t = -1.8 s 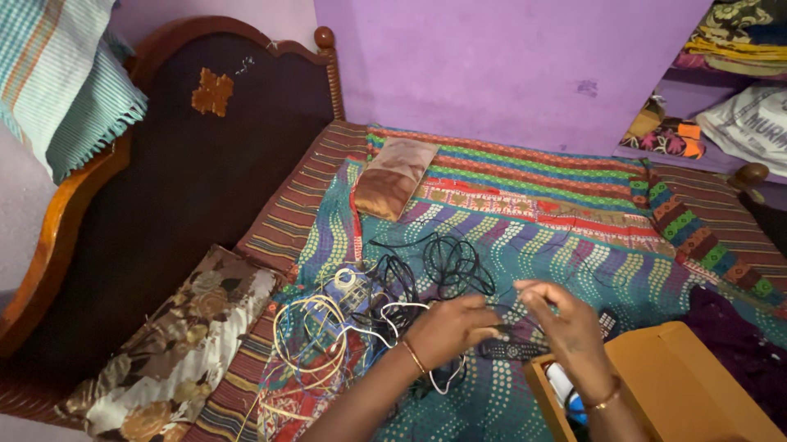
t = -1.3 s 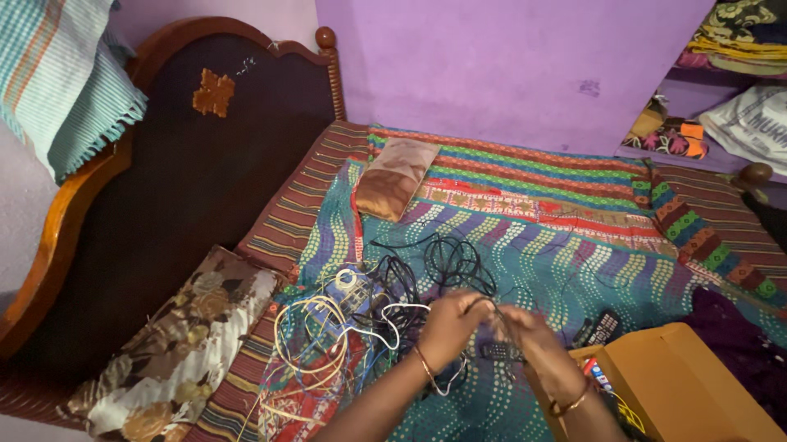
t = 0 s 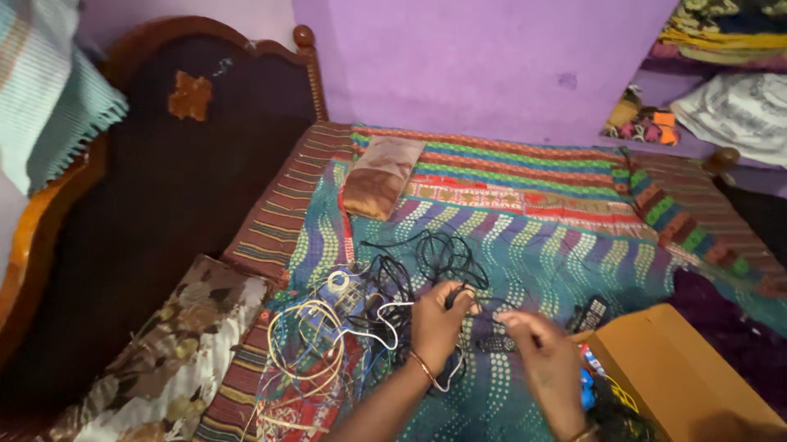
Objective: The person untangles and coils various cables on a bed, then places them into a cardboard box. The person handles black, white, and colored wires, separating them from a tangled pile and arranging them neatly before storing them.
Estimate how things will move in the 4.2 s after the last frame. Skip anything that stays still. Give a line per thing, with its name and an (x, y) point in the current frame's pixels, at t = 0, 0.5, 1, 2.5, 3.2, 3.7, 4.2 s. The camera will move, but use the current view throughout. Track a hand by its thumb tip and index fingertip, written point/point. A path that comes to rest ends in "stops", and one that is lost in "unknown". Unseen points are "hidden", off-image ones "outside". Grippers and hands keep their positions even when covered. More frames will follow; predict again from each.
thin black cable: (467, 301) (513, 342) (615, 377) (589, 428) hidden hidden hidden
left hand: (469, 293)/(472, 295) (510, 336)/(515, 336) (618, 357)/(616, 358) (586, 435)/(590, 417) (503, 399)/(506, 380) (401, 393)/(394, 368) (357, 419)/(331, 403)
right hand: (505, 327)/(500, 319) (541, 343)/(535, 344) (637, 376)/(616, 371) (587, 432)/(617, 430) (537, 389)/(550, 378) (430, 380)/(428, 371) (412, 374)/(413, 361)

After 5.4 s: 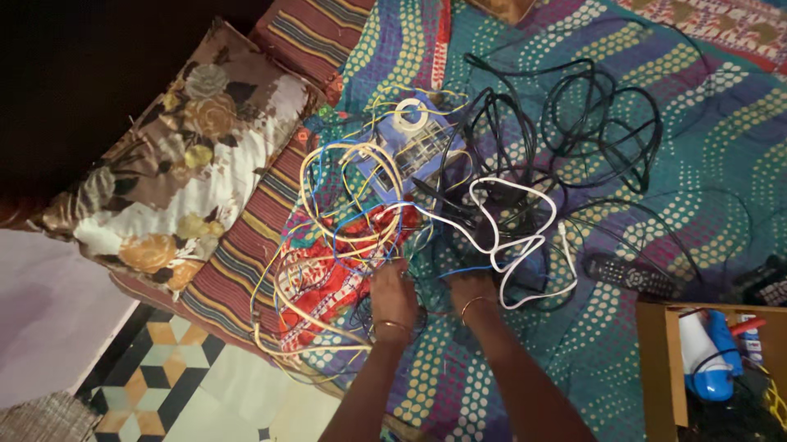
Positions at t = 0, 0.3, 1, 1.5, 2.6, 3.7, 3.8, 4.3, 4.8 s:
red wire: hidden (490, 306) outside outside outside outside outside outside outside
left hand: (403, 279)/(401, 265) (436, 317)/(426, 291) (584, 329)/(603, 304) (654, 350)/(643, 332) outside outside outside outside outside
right hand: (456, 285)/(453, 274) (508, 300)/(488, 294) unknown

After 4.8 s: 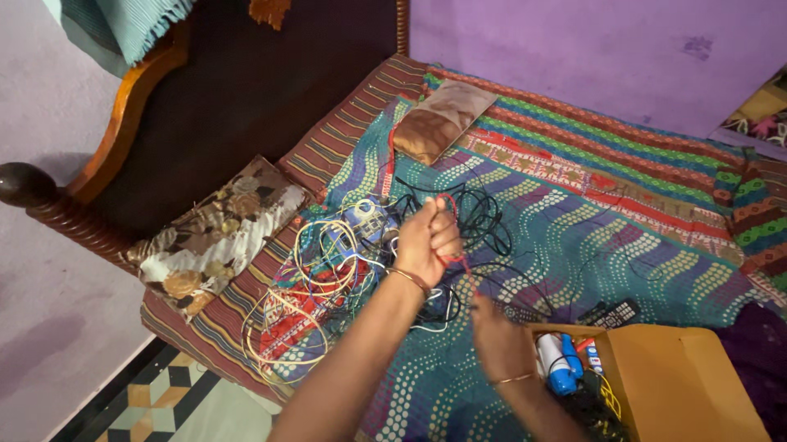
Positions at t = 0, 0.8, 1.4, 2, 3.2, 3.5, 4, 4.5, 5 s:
red wire: (455, 239) (517, 312) (510, 299) (499, 277) (513, 312) (489, 274) (477, 275) (483, 289) (507, 299)
left hand: (433, 199)/(442, 209) (516, 282)/(501, 309) (512, 292)/(498, 280) (488, 261)/(480, 259) (504, 297)/(497, 281) (479, 255)/(471, 255) (463, 257)/(457, 256) (471, 260)/(466, 266) (497, 275)/(490, 271)
right hand: (475, 309)/(481, 308) (503, 289)/(509, 281) (524, 276)/(520, 286) (543, 275)/(535, 273) (503, 312)/(490, 315) (530, 282)/(527, 270) (532, 280)/(530, 280) (488, 299)/(500, 286) (515, 276)/(520, 270)

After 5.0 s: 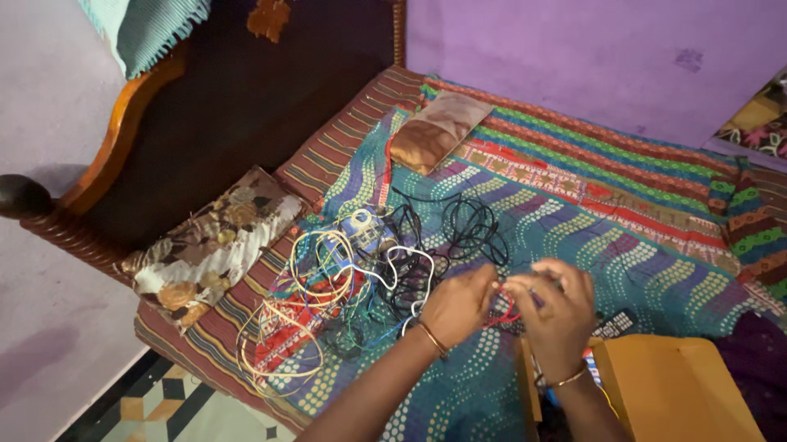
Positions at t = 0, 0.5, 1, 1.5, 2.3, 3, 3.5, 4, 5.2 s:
red wire: (504, 309) (502, 305) (487, 294) (489, 305) (591, 378) (555, 412) (555, 410) (550, 415) (557, 419)
left hand: (494, 285)/(486, 281) (496, 301)/(481, 286) (481, 281)/(477, 272) (487, 286)/(487, 282) (586, 363)/(596, 353) (549, 394)/(557, 398) (558, 399)/(563, 393) (553, 422)/(571, 399) (350, 335)/(347, 317)
right hand: (512, 286)/(517, 281) (504, 275)/(501, 289) (491, 280)/(480, 284) (497, 289)/(503, 282) (624, 372)/(608, 383) (570, 420)/(568, 421) (570, 427)/(573, 429) (547, 423)/(574, 422) (361, 362)/(365, 361)

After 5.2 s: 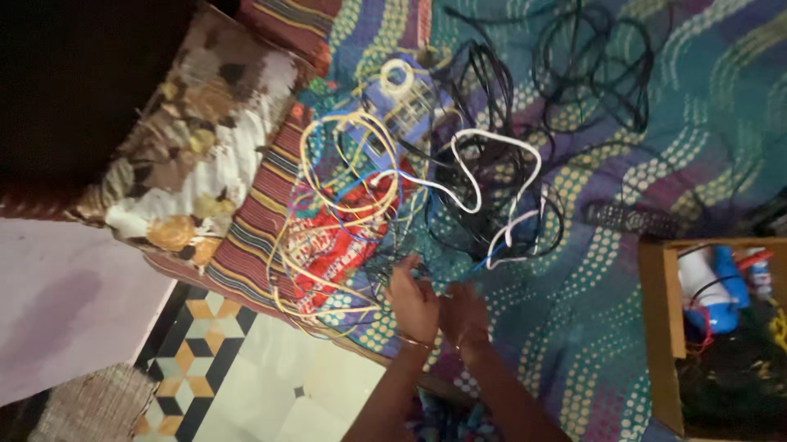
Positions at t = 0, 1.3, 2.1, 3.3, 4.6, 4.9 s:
green wire: (433, 280) (767, 361) (565, 346) (616, 327) (684, 353) (742, 422)
left hand: (424, 283)/(415, 258) (550, 368)/(575, 378) (641, 283)/(691, 304) (627, 314)/(696, 353) (715, 338)/(751, 355) (724, 356)/(743, 378)
right hand: (439, 303)/(443, 299) outside (533, 383)/(536, 363) (623, 393)/(608, 349) (579, 424)/(600, 435) outside

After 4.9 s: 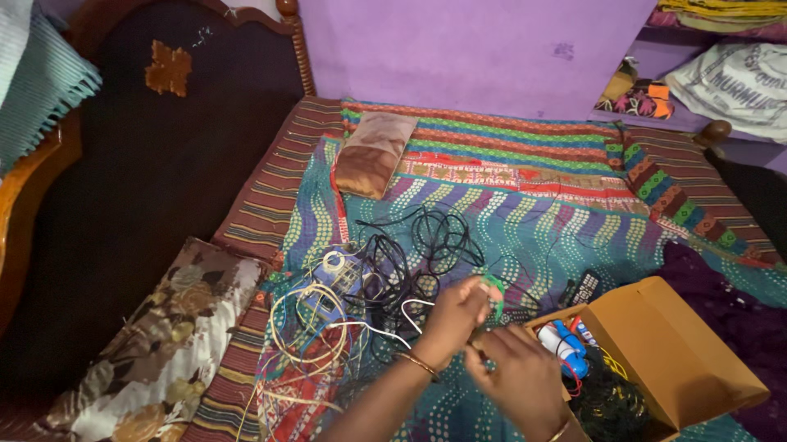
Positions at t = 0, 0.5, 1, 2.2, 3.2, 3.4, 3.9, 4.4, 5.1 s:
green wire: (492, 301) (481, 297) (489, 312) (498, 322) (500, 318) (498, 304) (522, 333) (488, 322) (521, 322)
left hand: (484, 287)/(496, 296) (480, 287)/(494, 293) (472, 284)/(483, 305) (486, 290)/(495, 294) (493, 285)/(491, 286) (491, 278)/(485, 278) (514, 323)/(511, 324) (486, 282)/(489, 283) (513, 315)/(512, 305)
right hand: (467, 350)/(481, 347) (481, 338)/(479, 338) (506, 310)/(499, 288) (528, 321)/(516, 312) (522, 317)/(512, 303) (497, 333)/(502, 310) (525, 302)/(516, 316) (510, 319)/(497, 318) (554, 310)/(542, 314)

